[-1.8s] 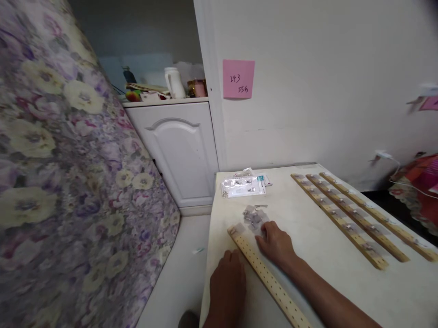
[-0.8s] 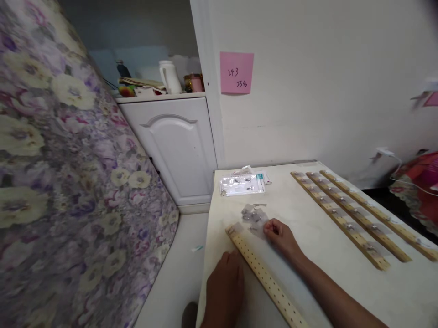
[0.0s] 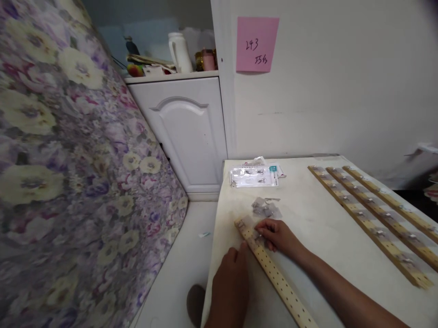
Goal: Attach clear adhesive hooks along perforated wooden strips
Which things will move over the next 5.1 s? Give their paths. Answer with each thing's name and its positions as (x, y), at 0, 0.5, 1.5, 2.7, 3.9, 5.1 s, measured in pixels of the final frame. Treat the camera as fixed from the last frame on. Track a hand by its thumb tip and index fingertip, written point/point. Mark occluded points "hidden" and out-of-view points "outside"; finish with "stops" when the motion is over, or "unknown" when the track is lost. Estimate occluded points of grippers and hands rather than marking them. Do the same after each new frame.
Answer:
clear adhesive hook: (257, 236) (255, 237) (252, 241) stops
left hand: (240, 265)/(245, 243) (245, 264)/(250, 246) (242, 271)/(252, 248) (240, 275)/(253, 250) stops

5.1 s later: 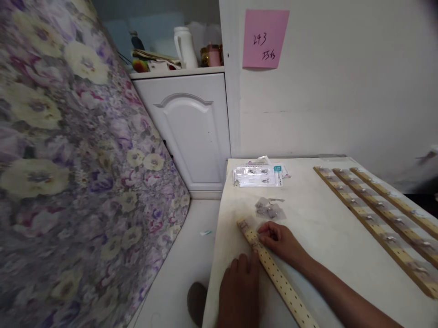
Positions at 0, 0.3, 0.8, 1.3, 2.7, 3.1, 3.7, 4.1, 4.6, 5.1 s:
clear adhesive hook: (254, 242) (254, 243) (254, 243) (254, 244) (253, 232) stops
clear adhesive hook: hidden hidden hidden hidden hidden hidden hidden (277, 209) (275, 211) (277, 220)
left hand: (243, 278)/(256, 253) (243, 278)/(256, 253) (243, 278)/(256, 253) (244, 275)/(256, 251) (243, 272)/(249, 269) (247, 269)/(249, 268) (247, 270)/(249, 266) (246, 268)/(249, 264) (246, 269)/(251, 266) (249, 267)/(251, 267)

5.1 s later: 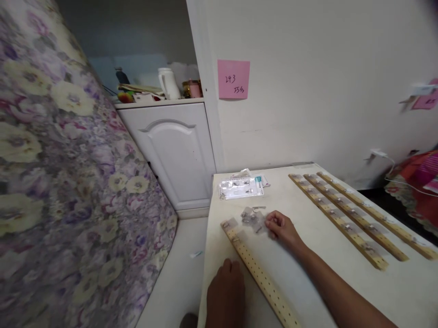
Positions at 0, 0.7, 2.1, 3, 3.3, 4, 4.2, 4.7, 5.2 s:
clear adhesive hook: (261, 227) (248, 254) (248, 254) (246, 254) (246, 253) (245, 254) (245, 253) (250, 255) (250, 255)
left hand: (238, 276)/(240, 276) (235, 290)/(244, 266) (232, 291)/(243, 263) (233, 287)/(243, 262) (232, 288)/(243, 261) (233, 287)/(243, 262) (232, 287)/(243, 261) (234, 290)/(242, 264) (242, 283)/(248, 285)
right hand: (265, 222)/(268, 223) (252, 249)/(253, 247) (254, 254)/(253, 248) (251, 254)/(252, 249) (251, 253)/(253, 251) (250, 254)/(252, 248) (250, 254)/(252, 249) (255, 243)/(255, 243) (270, 210)/(268, 205)

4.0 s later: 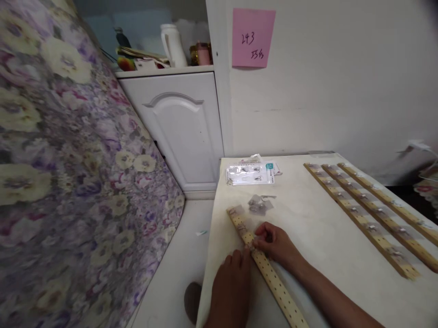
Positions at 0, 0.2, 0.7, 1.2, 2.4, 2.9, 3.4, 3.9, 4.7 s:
clear adhesive hook: (251, 244) (253, 244) (264, 257) stops
clear adhesive hook: hidden hidden (268, 197) (272, 196) (276, 266) (273, 271) stops
left hand: (236, 273)/(248, 249) (234, 273)/(247, 248) (236, 277)/(246, 252) (246, 272)/(252, 273) (260, 300)/(268, 286) (255, 303)/(260, 275) (258, 297)/(264, 271) (258, 298)/(265, 271) (261, 294)/(265, 278)
right hand: (255, 242)/(257, 236) (255, 242)/(257, 238) (262, 233)/(261, 233) (280, 199)/(279, 194) (277, 258)/(276, 257) (277, 264)/(276, 259) (277, 265)/(277, 260) (278, 264)/(277, 260) (274, 265)/(274, 261)

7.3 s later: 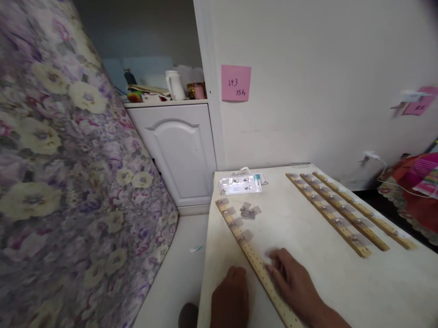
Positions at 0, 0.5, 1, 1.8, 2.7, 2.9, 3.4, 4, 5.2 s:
clear adhesive hook: hidden (252, 209) (258, 208) (256, 254) stops
right hand: (270, 263)/(270, 258) (258, 212)/(255, 205) (266, 208)/(267, 211) (260, 250)/(261, 246) stops

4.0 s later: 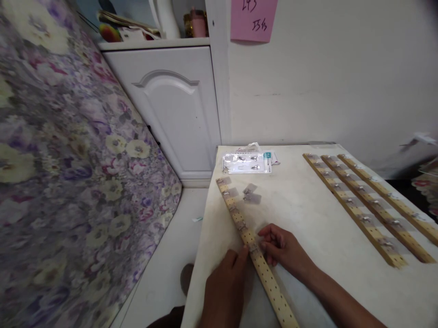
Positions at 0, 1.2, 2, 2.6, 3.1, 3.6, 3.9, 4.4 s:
clear adhesive hook: (254, 198) (254, 198) (254, 198) (254, 198) (254, 198) (255, 199) (271, 208) (274, 270)
left hand: (235, 272)/(247, 247) (236, 272)/(246, 248) (236, 271)/(247, 248) (235, 268)/(243, 249) (236, 268)/(246, 263) (237, 269)/(246, 268) (238, 269)/(247, 265) (244, 279)/(251, 278)
right hand: (261, 245)/(261, 239) (260, 243)/(260, 239) (257, 243)/(260, 239) (261, 236)/(260, 233) (261, 202)/(262, 196) (264, 198)/(265, 201) (284, 206)/(283, 206) (280, 258)/(275, 253)

